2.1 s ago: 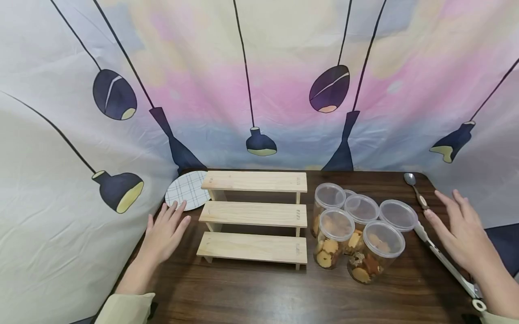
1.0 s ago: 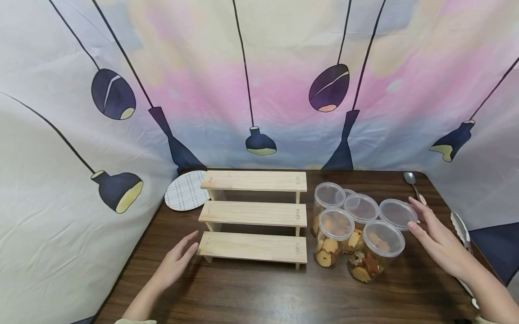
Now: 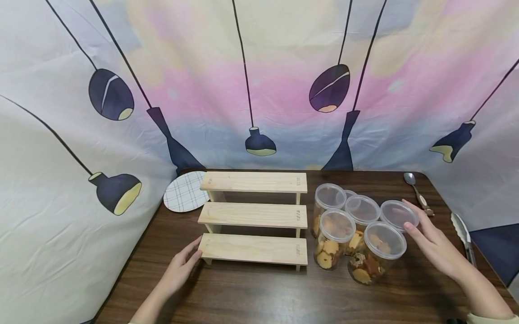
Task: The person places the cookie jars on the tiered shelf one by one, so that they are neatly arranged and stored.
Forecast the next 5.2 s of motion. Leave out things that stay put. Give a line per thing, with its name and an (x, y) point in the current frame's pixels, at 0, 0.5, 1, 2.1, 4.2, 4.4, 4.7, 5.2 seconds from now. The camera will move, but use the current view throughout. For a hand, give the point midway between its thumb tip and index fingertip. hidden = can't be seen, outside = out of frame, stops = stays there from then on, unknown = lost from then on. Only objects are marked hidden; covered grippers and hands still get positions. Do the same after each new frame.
clear jar with round golden cookies: (396, 220) (396, 220) (396, 220) (403, 220) hidden hidden (421, 180) (388, 179)

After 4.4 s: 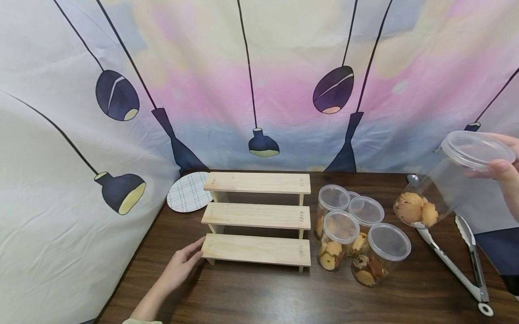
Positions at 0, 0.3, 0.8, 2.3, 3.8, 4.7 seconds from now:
clear jar with round golden cookies: hidden (426, 181) (392, 180) (311, 167) (242, 149) (227, 155)

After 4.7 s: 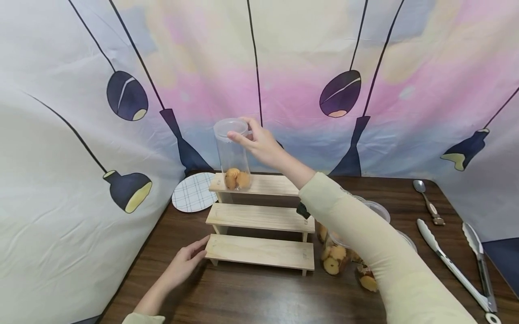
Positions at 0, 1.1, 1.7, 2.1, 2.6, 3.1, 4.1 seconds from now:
right hand: (226, 126) (223, 126) (226, 123) (229, 119) (245, 120) (289, 138) (362, 210)

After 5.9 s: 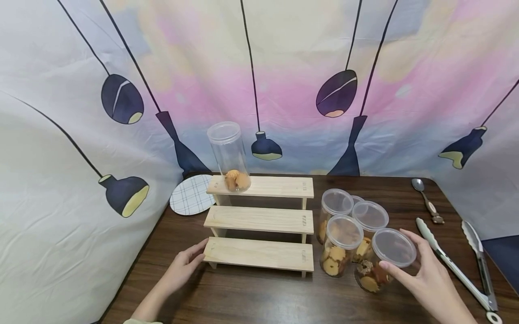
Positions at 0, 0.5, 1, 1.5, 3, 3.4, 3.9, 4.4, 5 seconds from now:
clear jar with mixed chocolate and golden cookies: (384, 261) (383, 265) (393, 262) (400, 262) (392, 272) (375, 275) (344, 268) (327, 254) (311, 230)
right hand: (387, 244) (388, 245) (401, 241) (406, 240) (397, 248) (376, 251) (347, 246) (328, 232) (309, 207)

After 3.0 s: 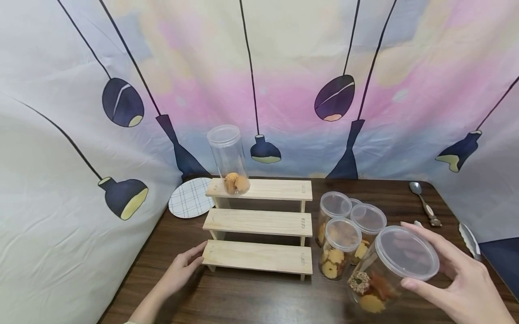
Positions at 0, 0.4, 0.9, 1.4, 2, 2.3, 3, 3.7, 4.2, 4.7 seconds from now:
clear jar with mixed chocolate and golden cookies: (389, 271) (371, 273) (341, 265) (324, 254) (309, 231) (304, 217) (294, 191) (289, 171) (284, 161) (284, 161)
right hand: (394, 250) (374, 252) (346, 248) (327, 234) (307, 209) (303, 196) (291, 165) (284, 143) (277, 134) (275, 135)

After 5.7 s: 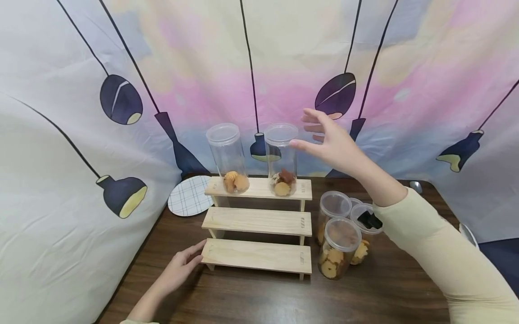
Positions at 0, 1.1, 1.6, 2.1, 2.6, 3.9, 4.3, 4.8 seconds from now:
clear jar with flower-shaped yellow cookies: (363, 235) (363, 235) (363, 235) (363, 235) (364, 233) (376, 237) (383, 244) (391, 249)
right hand: (290, 125) (361, 190) (369, 206) (366, 216) (364, 218) (379, 219) (387, 225) (397, 232)

